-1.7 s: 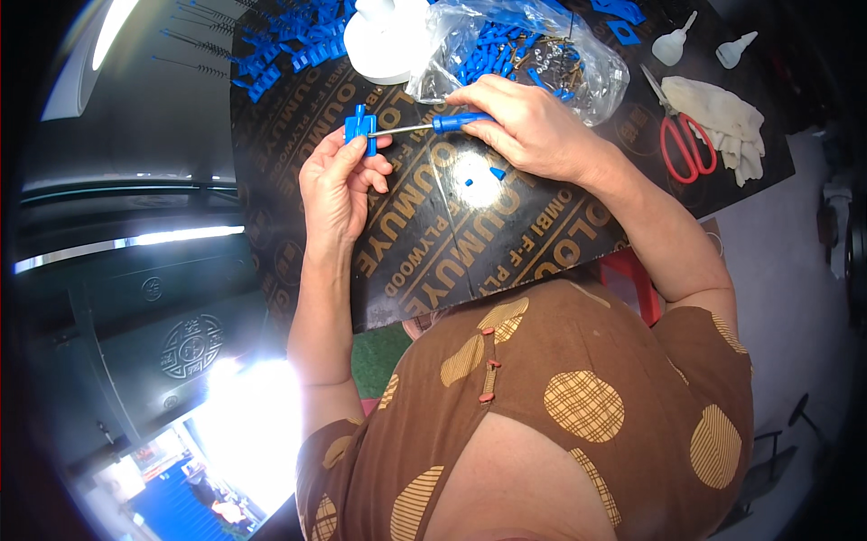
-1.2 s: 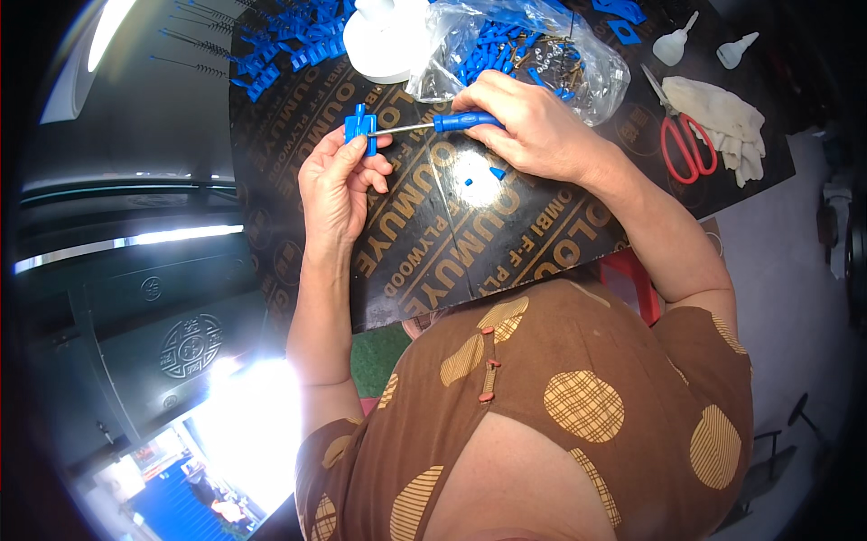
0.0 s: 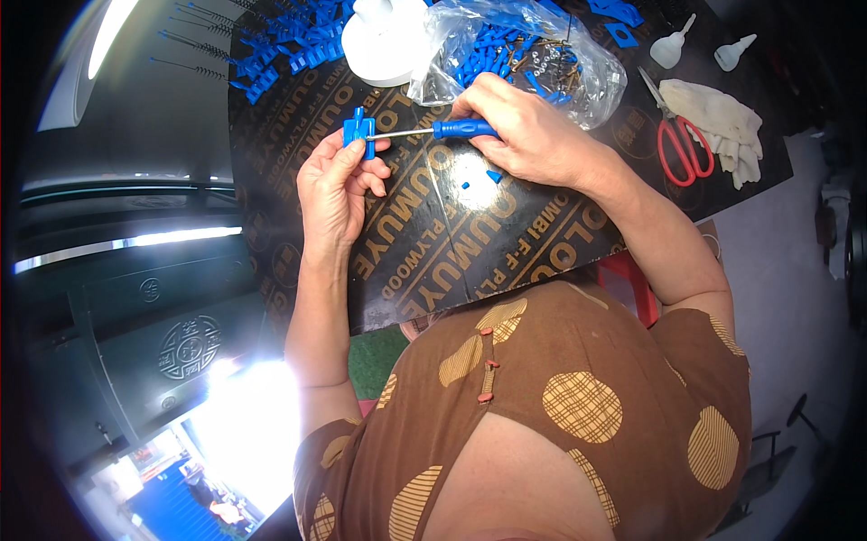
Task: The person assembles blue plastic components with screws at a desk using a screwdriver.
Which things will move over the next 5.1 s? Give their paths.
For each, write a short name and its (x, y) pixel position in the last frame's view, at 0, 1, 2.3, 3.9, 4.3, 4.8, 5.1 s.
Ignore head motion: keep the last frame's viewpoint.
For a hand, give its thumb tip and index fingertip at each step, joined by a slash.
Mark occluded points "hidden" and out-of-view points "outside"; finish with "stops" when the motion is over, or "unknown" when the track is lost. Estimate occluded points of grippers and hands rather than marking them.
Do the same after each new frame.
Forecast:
blue-handled screwdriver: (438, 130) (438, 130) (442, 130) (451, 122) (457, 121) (461, 123) (467, 127)
left hand: (355, 139)/(363, 130) (358, 140)/(363, 129) (361, 138)/(368, 130) (370, 134)/(372, 124) (372, 131)/(375, 124) (374, 131)/(377, 123) (379, 135)/(382, 124)
right hand: (474, 136)/(463, 116) (475, 136)/(467, 115) (474, 135)/(470, 120) (487, 122)/(470, 103) (493, 127)/(478, 107) (494, 132)/(479, 113) (501, 139)/(486, 120)

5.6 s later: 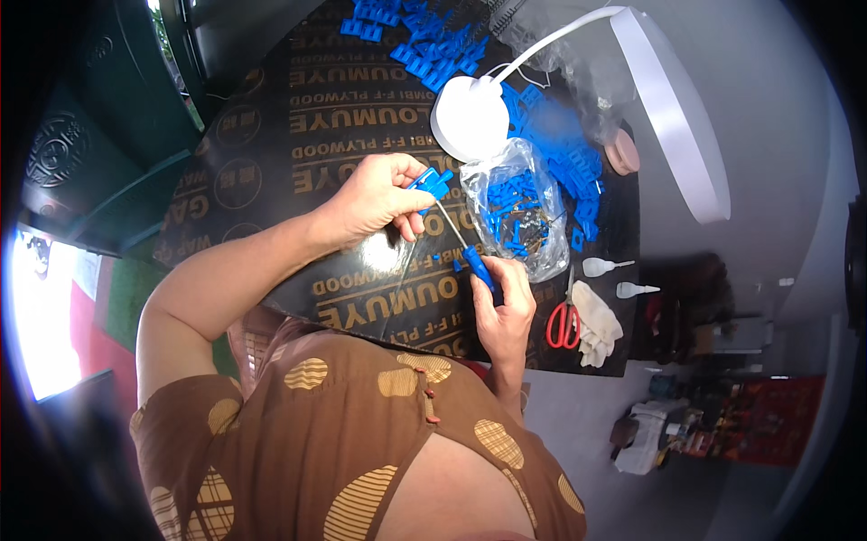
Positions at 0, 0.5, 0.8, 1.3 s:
blue plastic square component: (431, 184) (446, 216) (439, 239) (422, 250)
blue-handled screwdriver: (470, 253) (477, 287) (475, 307) (463, 311)
left hand: (432, 197)/(432, 188) (446, 231)/(445, 220) (440, 258)/(440, 243) (424, 266)/(423, 249)
right hand: (478, 280)/(485, 262) (485, 312)/(496, 296) (482, 329)/(497, 313) (473, 330)/(484, 320)

